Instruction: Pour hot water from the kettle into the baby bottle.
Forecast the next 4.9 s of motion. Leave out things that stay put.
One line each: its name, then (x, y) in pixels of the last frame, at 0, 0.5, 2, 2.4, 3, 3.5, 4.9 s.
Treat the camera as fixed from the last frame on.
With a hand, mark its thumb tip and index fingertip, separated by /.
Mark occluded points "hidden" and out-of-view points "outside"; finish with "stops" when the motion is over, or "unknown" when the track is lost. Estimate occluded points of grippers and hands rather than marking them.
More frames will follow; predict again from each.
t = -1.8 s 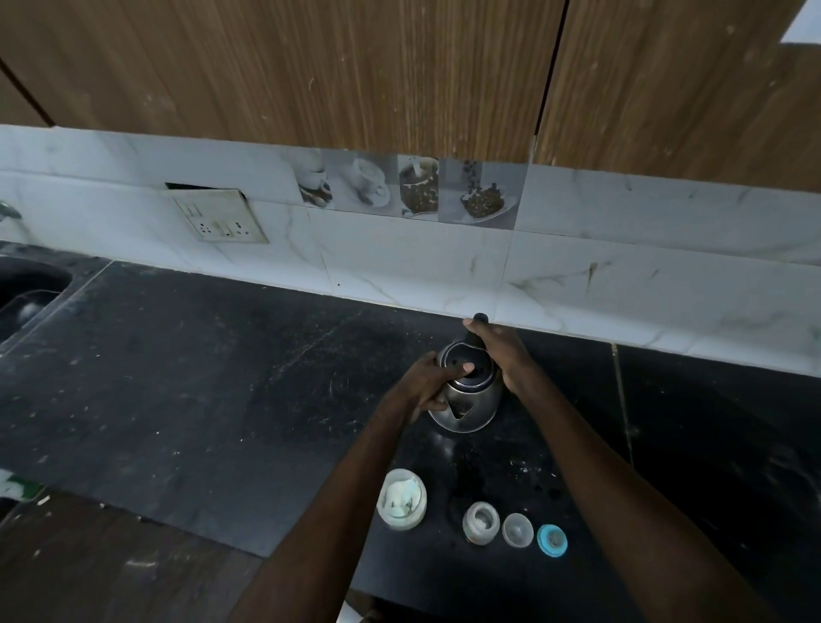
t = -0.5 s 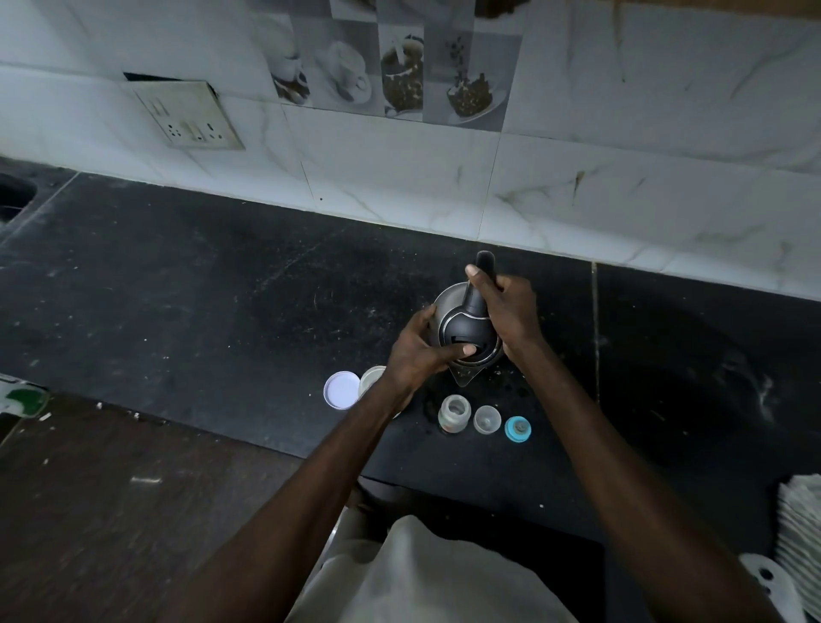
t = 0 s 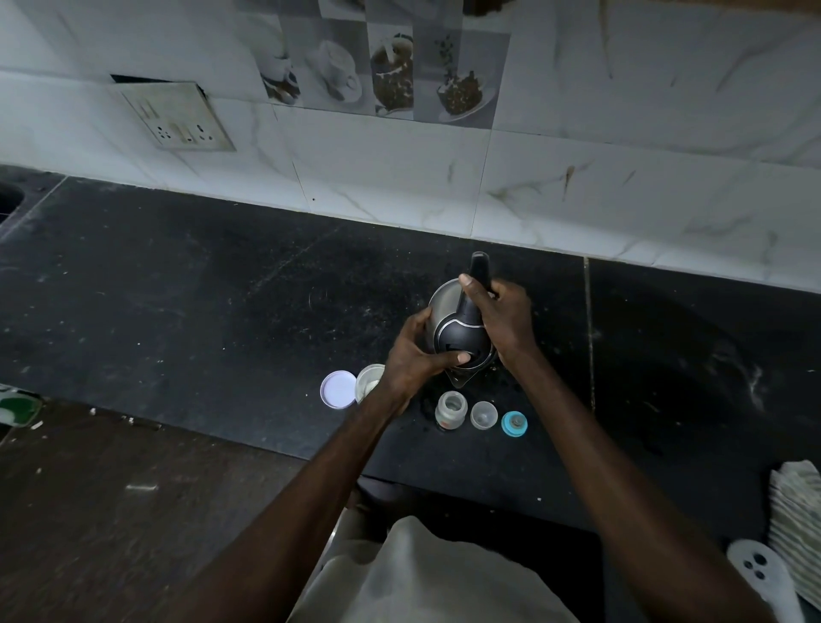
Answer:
left hand: (464, 364)/(437, 318) (462, 373)/(433, 324) (465, 367)/(436, 315) (464, 366)/(435, 315) (465, 366)/(436, 314) (462, 365)/(434, 314) (455, 296)/(447, 301)
right hand: (463, 278)/(475, 308) (462, 284)/(473, 308) (461, 286)/(471, 299) (461, 284)/(471, 297) (461, 284)/(471, 297) (458, 284)/(468, 295) (458, 250)/(466, 279)

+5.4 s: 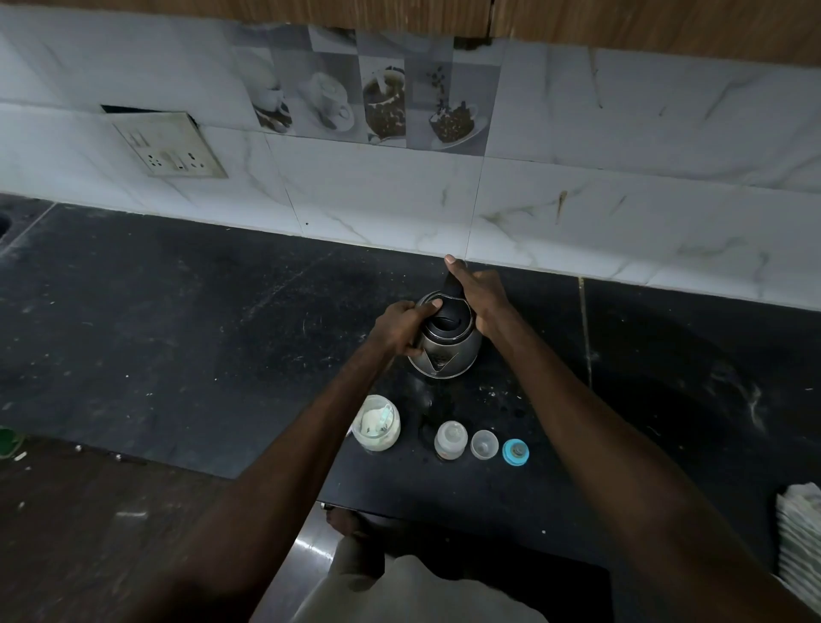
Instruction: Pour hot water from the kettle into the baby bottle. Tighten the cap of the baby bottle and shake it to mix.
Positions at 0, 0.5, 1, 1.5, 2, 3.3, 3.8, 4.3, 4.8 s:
steel electric kettle: (445, 335) (436, 314) stops
blue bottle ring with nipple: (516, 452) (516, 452) (516, 452) (516, 452) (516, 451) (448, 434) stops
left hand: (440, 300)/(433, 316) (429, 272)/(423, 287) (431, 270)/(428, 283) (418, 282)/(404, 298) (450, 471)/(454, 401) (458, 449)/(446, 428) (457, 450)/(448, 428) (457, 451)/(445, 434) (460, 450)/(450, 424)
right hand: (444, 259)/(449, 283) (435, 232)/(440, 258) (440, 231)/(445, 257) (473, 258)/(462, 282) (526, 437)/(524, 437) (454, 444)/(449, 422) (450, 442)/(452, 418) (457, 440)/(439, 423) (450, 442)/(453, 415)

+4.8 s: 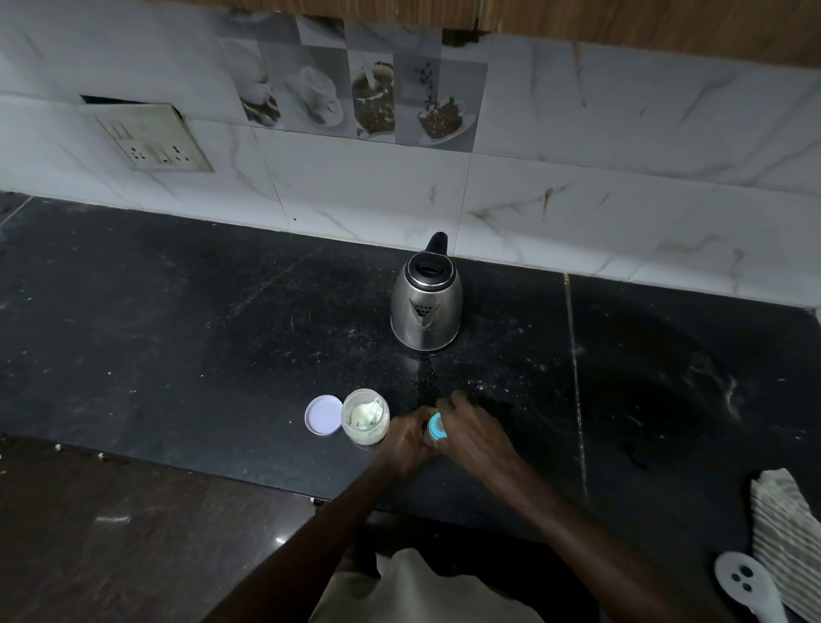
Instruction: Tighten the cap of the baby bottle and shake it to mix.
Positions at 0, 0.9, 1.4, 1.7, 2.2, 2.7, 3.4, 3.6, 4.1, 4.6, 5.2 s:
clear plastic bottle cap: hidden hidden hidden hidden hidden hidden hidden hidden (467, 439) (472, 389) (448, 411)
right hand: (439, 433)/(443, 407) (449, 430)/(441, 410) (444, 432)/(442, 410) (440, 434)/(446, 409) (444, 436)/(444, 410) (440, 421)/(445, 418) (442, 423)/(440, 425) (446, 422)/(471, 404) (480, 441)/(472, 425) (463, 395)/(469, 362) (453, 431)/(446, 391)

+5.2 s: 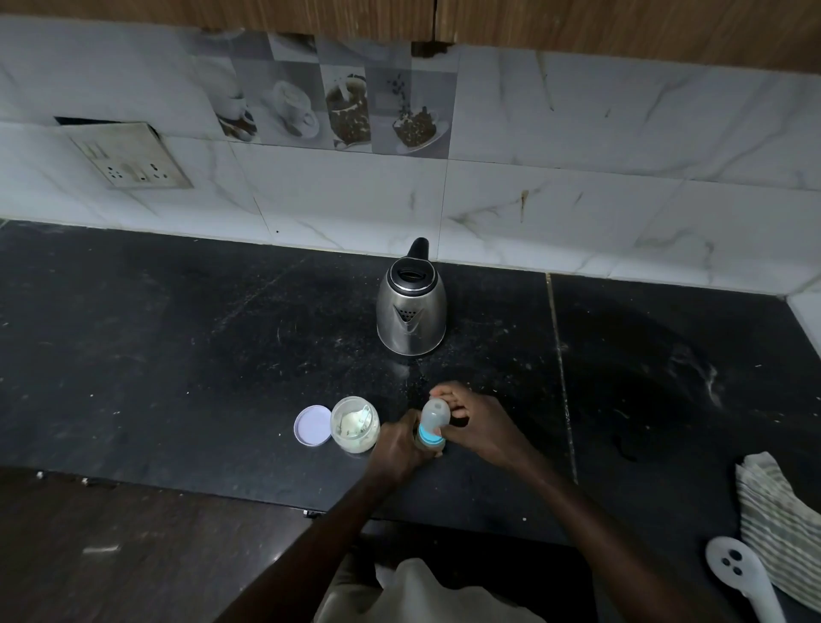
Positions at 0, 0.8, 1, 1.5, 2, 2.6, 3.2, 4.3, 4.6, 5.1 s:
clear baby bottle: (430, 444) (428, 444) (425, 445) (425, 445) (424, 444) (424, 444) (427, 442) (446, 425) (447, 422) (427, 415)
blue bottle ring with nipple: (431, 434) (429, 435) (428, 436) (425, 429) (426, 434) (426, 433) (427, 430) (461, 392) (464, 386) (454, 387)
clear plastic bottle cap: (436, 414) (432, 428) (429, 430) (428, 423) (427, 428) (427, 426) (430, 423) (468, 376) stops
left hand: (444, 444)/(424, 421) (444, 445)/(423, 424) (443, 446)/(423, 425) (438, 439)/(427, 418) (442, 442)/(426, 420) (441, 442)/(427, 423) (443, 446)/(429, 425) (454, 423)/(450, 392) (437, 411)/(444, 381) (402, 381)/(430, 375)
right hand: (441, 433)/(433, 394) (440, 432)/(430, 416) (440, 427)/(432, 415) (426, 433)/(437, 423) (435, 428)/(427, 416) (431, 428)/(436, 415) (428, 441)/(435, 412) (436, 406)/(478, 349) (436, 408)/(478, 350) (416, 407)/(477, 353)

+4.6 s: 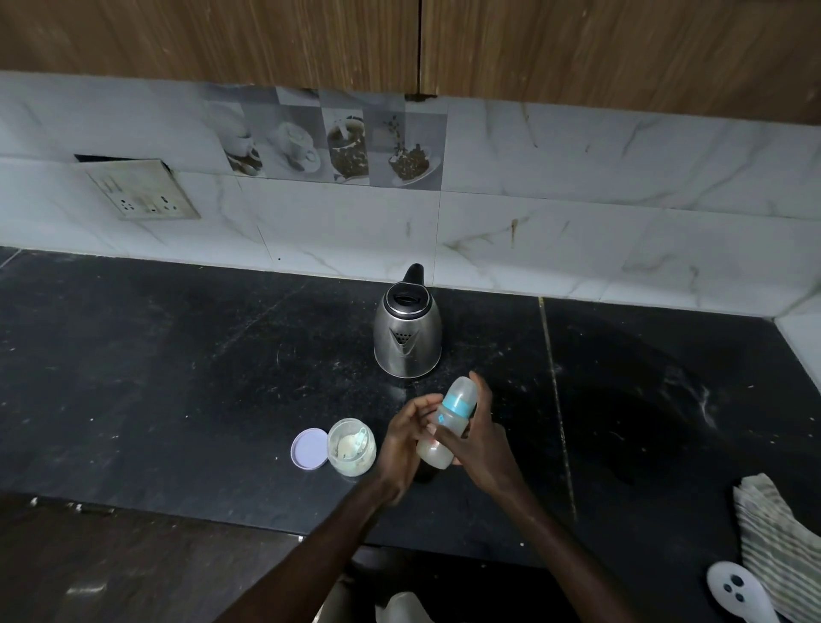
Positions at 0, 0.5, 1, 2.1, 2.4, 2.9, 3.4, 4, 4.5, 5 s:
clear baby bottle: (441, 442) (421, 435) (396, 423) (427, 382) (398, 392) (382, 390) (359, 402) (351, 395) (350, 399) (341, 407)
blue bottle ring with nipple: (457, 406) (447, 407) (422, 393) (473, 371) (441, 370) (423, 367) (395, 369) (389, 366) (384, 370) (374, 375)
clear plastic bottle cap: (463, 390) (458, 392) (435, 378) (496, 367) (460, 361) (444, 356) (411, 356) (407, 349) (401, 354) (390, 359)
left hand: (430, 431)/(439, 402) (396, 402)/(424, 396) (379, 387)/(414, 388) (354, 380)/(389, 382) (354, 377)/(389, 380) (360, 375)/(397, 377) (356, 370)/(394, 372) (346, 371)/(382, 372) (345, 364)/(385, 366) (341, 360)/(380, 360)
right hand: (429, 427)/(470, 370) (409, 426)/(468, 373) (377, 398)/(416, 349) (421, 376)/(502, 350) (400, 375)/(481, 343) (377, 376)/(465, 334) (363, 385)/(440, 334) (350, 380)/(428, 332) (348, 382)/(423, 336) (340, 391)/(414, 337)

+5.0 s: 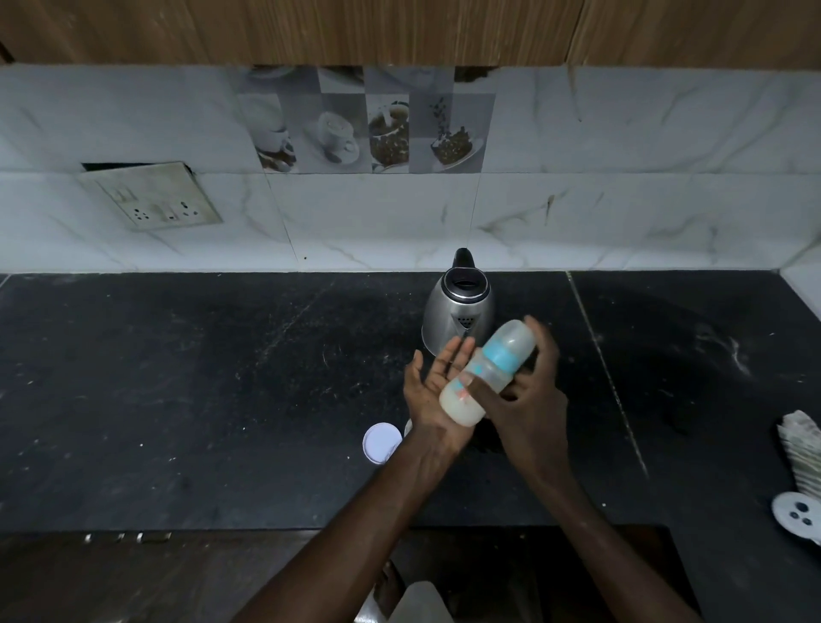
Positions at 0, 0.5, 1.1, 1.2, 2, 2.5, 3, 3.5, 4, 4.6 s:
clear baby bottle: (471, 392) (473, 386) (456, 396) (490, 363) (484, 379) (471, 399) (484, 386) (509, 374) (466, 402) (470, 419)
blue bottle ring with nipple: (500, 356) (505, 349) (484, 359) (535, 342) (522, 352) (501, 367) (525, 359) (554, 357) (496, 370) (497, 385)
clear plastic bottle cap: (516, 338) (522, 333) (498, 341) (556, 330) (542, 337) (517, 350) (546, 345) (578, 346) (511, 353) (511, 365)
left hand: (432, 348)/(471, 344) (434, 348)/(472, 342) (424, 351)/(460, 345) (422, 350)/(459, 343) (426, 353)/(464, 347) (430, 361)/(468, 354) (418, 368)/(454, 359) (418, 375)/(457, 368) (427, 376)/(464, 371) (432, 381)/(468, 377)
right hand: (468, 376)/(536, 314) (474, 366)/(545, 312) (452, 380)/(519, 317) (484, 354)/(567, 315) (477, 370)/(556, 322) (463, 390)/(530, 330) (481, 372)/(559, 324) (498, 370)/(588, 331) (460, 389)/(531, 332) (462, 409)/(526, 343)

